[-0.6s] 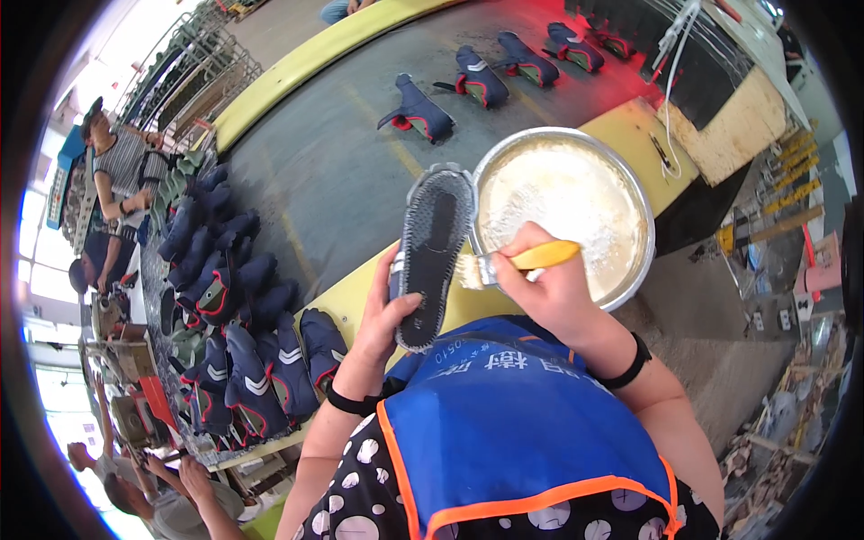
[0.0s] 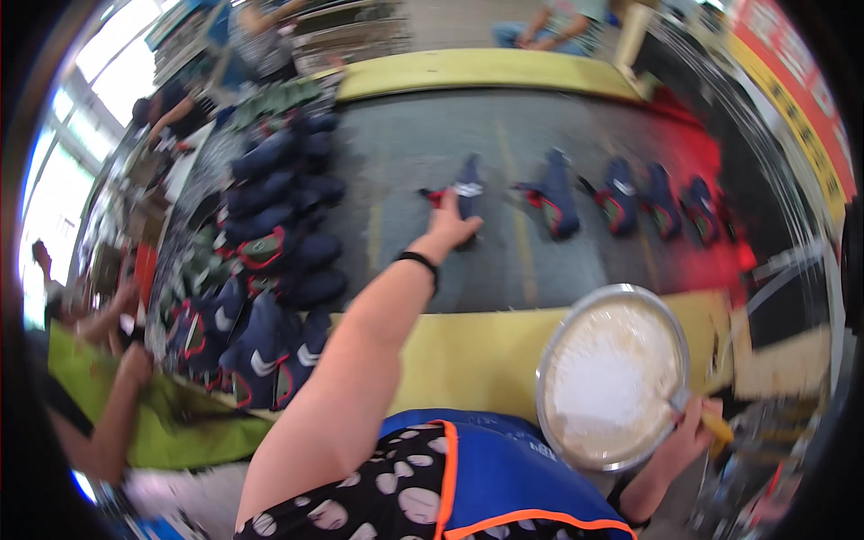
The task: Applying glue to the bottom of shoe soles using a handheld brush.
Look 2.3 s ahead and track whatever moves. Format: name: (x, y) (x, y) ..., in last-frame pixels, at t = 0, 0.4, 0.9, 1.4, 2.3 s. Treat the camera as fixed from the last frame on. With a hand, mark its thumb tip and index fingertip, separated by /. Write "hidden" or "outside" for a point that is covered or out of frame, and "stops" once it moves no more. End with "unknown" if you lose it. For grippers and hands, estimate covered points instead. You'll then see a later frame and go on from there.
yellow-handled glue brush: (697, 412) (702, 390) (689, 398) (671, 413) (615, 393)
navy shoe with red trim: hidden (271, 152) (305, 144) (269, 127) (458, 355)
left hand: (482, 221)/(452, 186) (339, 151)/(332, 133) (289, 162)/(281, 127) (246, 114)/(219, 110) (436, 393)/(420, 333)
right hand: (694, 400)/(693, 408) (708, 382)/(701, 390) (687, 387)/(690, 393) (668, 405)/(676, 411) (607, 392)/(615, 389)

